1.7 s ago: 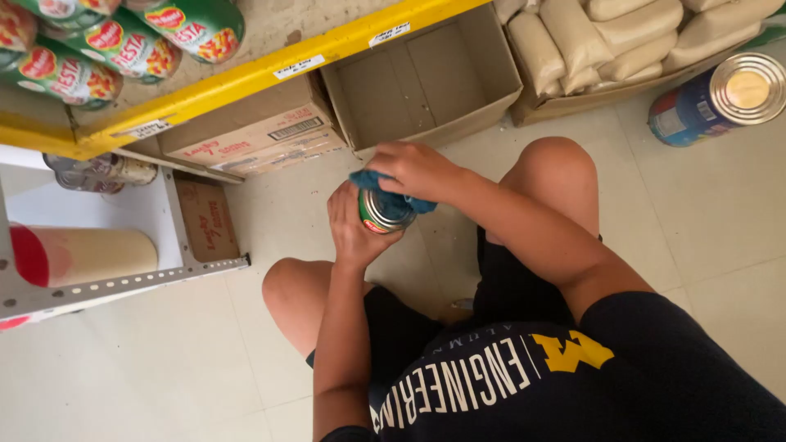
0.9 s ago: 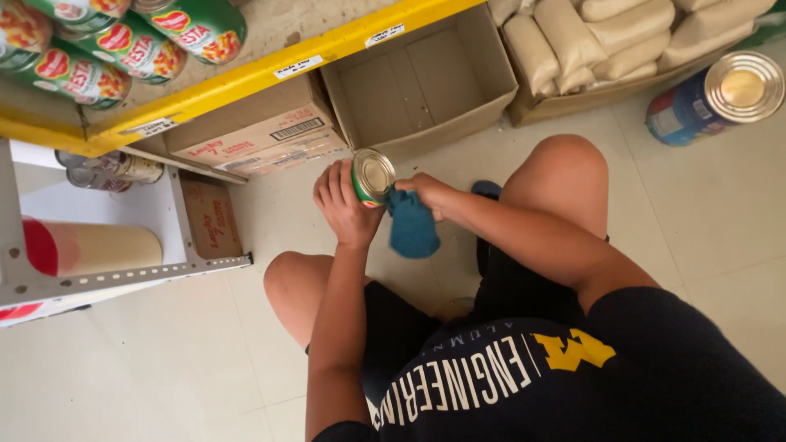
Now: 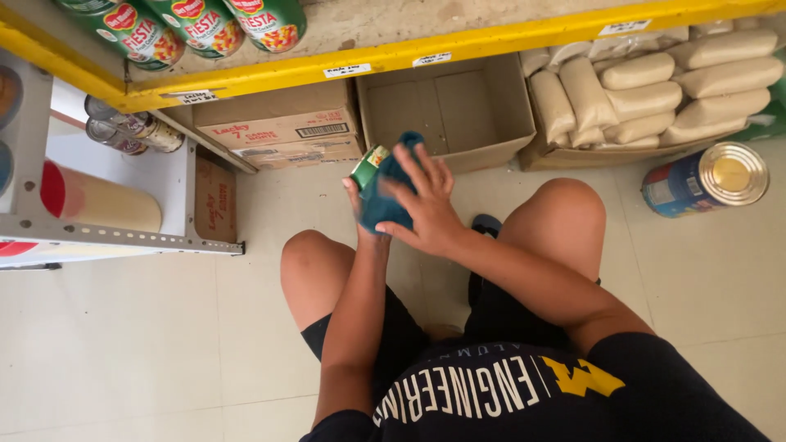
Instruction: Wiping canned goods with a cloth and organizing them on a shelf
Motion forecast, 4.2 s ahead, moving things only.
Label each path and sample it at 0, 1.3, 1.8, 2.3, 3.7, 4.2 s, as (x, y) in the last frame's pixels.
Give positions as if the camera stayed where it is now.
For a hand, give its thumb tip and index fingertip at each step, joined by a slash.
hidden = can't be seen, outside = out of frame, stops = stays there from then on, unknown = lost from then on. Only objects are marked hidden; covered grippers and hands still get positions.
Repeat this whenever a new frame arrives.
green Fiesta fruit can: (373, 174) (367, 184) (374, 186) (383, 194) (397, 205) (393, 208)
teal cleaning cloth: (391, 188) (450, 110) (385, 193) (381, 188) (411, 172) (400, 185)
left hand: (361, 177)/(381, 172) (317, 185)/(348, 162) (335, 177)/(376, 169) (345, 179)/(379, 173) (346, 183)/(380, 175) (351, 182)/(386, 175)
right hand: (375, 226)/(382, 185) (440, 118)/(467, 83) (366, 206)/(387, 176) (356, 224)/(363, 172) (404, 154)/(404, 173) (391, 172)/(393, 146)

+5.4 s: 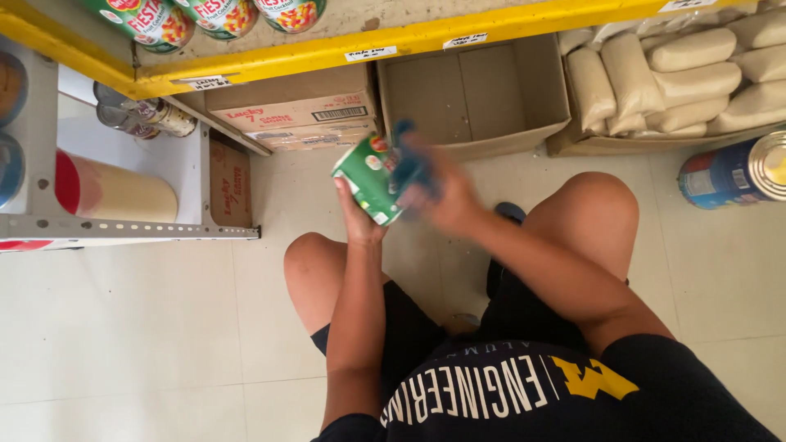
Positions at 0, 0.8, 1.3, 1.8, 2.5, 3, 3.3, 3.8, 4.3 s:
green Fiesta fruit can: (375, 179) (397, 195) (401, 187) (382, 182) (373, 179) (368, 182) (364, 171) (364, 176) (378, 187)
teal cleaning cloth: (413, 165) (409, 165) (432, 156) (394, 188) (403, 193) (421, 166) (378, 200) (380, 211) (430, 164)
left hand: (328, 164)/(370, 149) (360, 169)/(388, 165) (349, 163)/(383, 156) (362, 174)/(394, 172) (333, 177)/(370, 164) (324, 180)/(365, 166) (325, 178)/(363, 164) (328, 178)/(364, 165) (335, 182)/(376, 171)
right hand: (402, 194)/(408, 143) (396, 172)/(418, 117) (427, 150)/(419, 162) (384, 230)/(373, 179) (394, 228)/(387, 183) (416, 173)/(430, 140) (399, 249)/(368, 200) (373, 238)/(361, 215) (422, 176)/(423, 150)

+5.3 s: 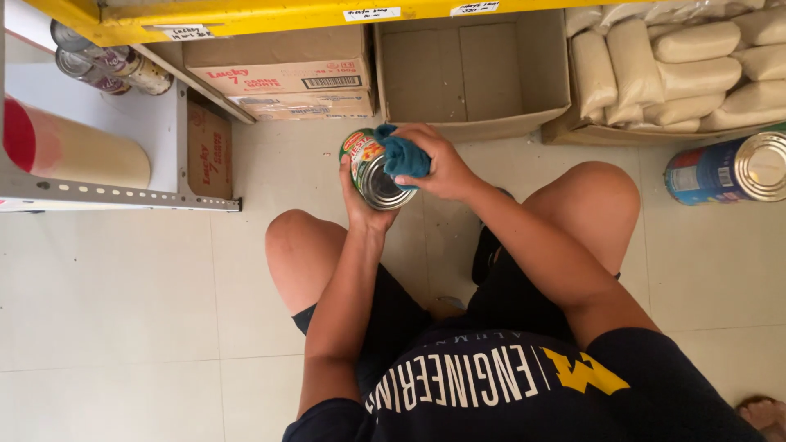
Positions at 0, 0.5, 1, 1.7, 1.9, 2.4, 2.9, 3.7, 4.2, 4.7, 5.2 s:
teal cleaning cloth: (403, 155) (416, 140) (404, 153) (410, 154) (414, 154) (406, 148) stops
right hand: (392, 182)/(393, 139) (400, 139)/(411, 134) (388, 175)/(390, 138) (412, 179)/(398, 136) (411, 179)/(400, 137) (404, 179)/(403, 136) (390, 170)/(404, 129) (399, 168)/(415, 131) (402, 165)/(408, 135) (400, 165)/(411, 135) (402, 164)/(405, 133)

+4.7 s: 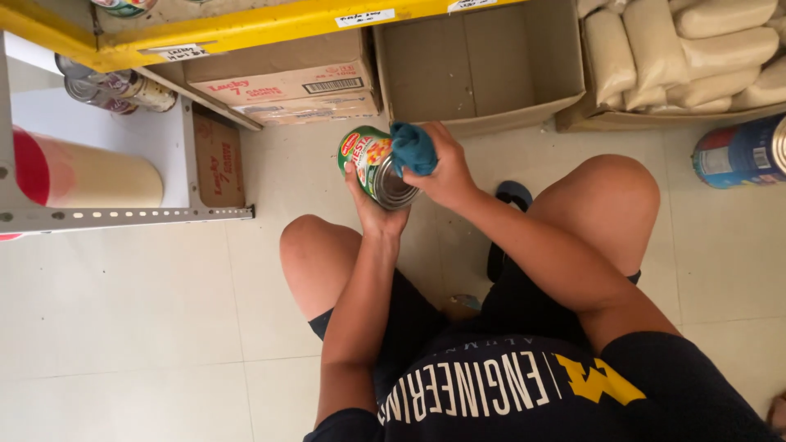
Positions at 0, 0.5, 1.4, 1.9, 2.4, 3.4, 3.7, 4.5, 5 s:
teal cleaning cloth: (413, 149) (411, 151) (415, 145) (429, 133) (413, 144) (408, 153) (418, 152) (414, 153) (409, 148)
right hand: (400, 169)/(410, 139) (402, 169)/(404, 137) (400, 170)/(411, 134) (419, 145)/(424, 130) (394, 154)/(407, 137) (395, 175)/(401, 146) (406, 176)/(404, 147) (401, 177)/(410, 138) (402, 170)/(408, 144)

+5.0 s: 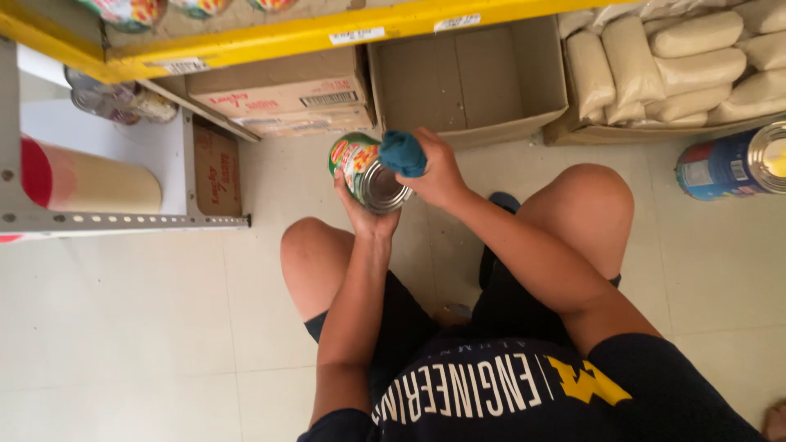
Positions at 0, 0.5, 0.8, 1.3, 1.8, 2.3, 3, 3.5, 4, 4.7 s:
green Fiesta fruit can: (368, 173) (360, 169) (354, 169) (369, 161) (446, 162) outside outside outside outside outside
teal cleaning cloth: (403, 153) (381, 195) (379, 201) (399, 171) (465, 147) (470, 145) (454, 150) (448, 156) (444, 168) (452, 167)
left hand: (329, 166)/(367, 155) (311, 170)/(352, 153) (305, 170)/(348, 151) (351, 188)/(355, 165) (461, 201)/(394, 127) outside outside outside outside outside
right hand: (396, 174)/(402, 149) (369, 234)/(363, 195) (371, 243)/(363, 212) (375, 220)/(367, 157) (452, 107)/(428, 129) (479, 115)/(456, 121) (453, 162)/(458, 142) (448, 174)/(451, 147) (447, 180)/(454, 155) (451, 178)/(461, 155)

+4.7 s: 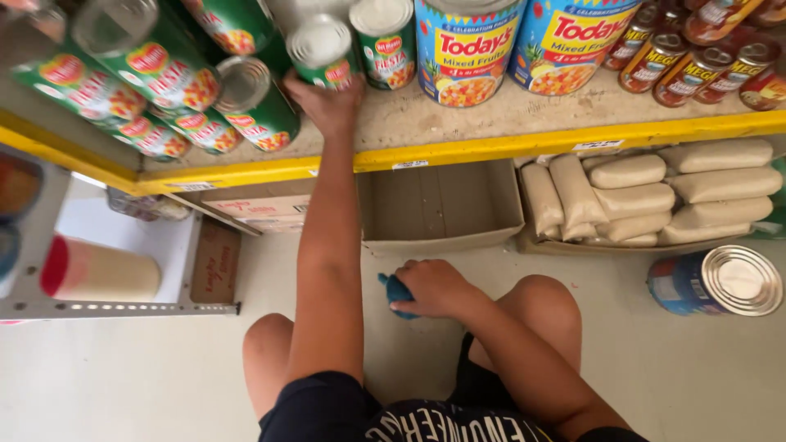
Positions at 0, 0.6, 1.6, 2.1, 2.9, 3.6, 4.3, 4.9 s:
green Fiesta fruit can: (324, 54) (334, 254) (351, 293) (357, 294) (353, 284) (340, 278) (331, 280) (341, 279)
teal cleaning cloth: (399, 295) (433, 259) (370, 288) (397, 295) (372, 344) (394, 318) (330, 290) (351, 281)
left hand: (353, 74)/(300, 67) (364, 292)/(315, 238) (373, 304)/(332, 272) (379, 309)/(339, 277) (365, 290)/(329, 269) (372, 302)/(314, 267) (293, 278)/(339, 266) (303, 281)/(339, 268)
right hand: (396, 306)/(408, 283) (418, 249)/(428, 256) (351, 323)/(346, 293) (368, 317)/(355, 285) (363, 312)/(378, 323) (380, 281)/(393, 282) (317, 327)/(319, 296) (333, 309)/(335, 275)

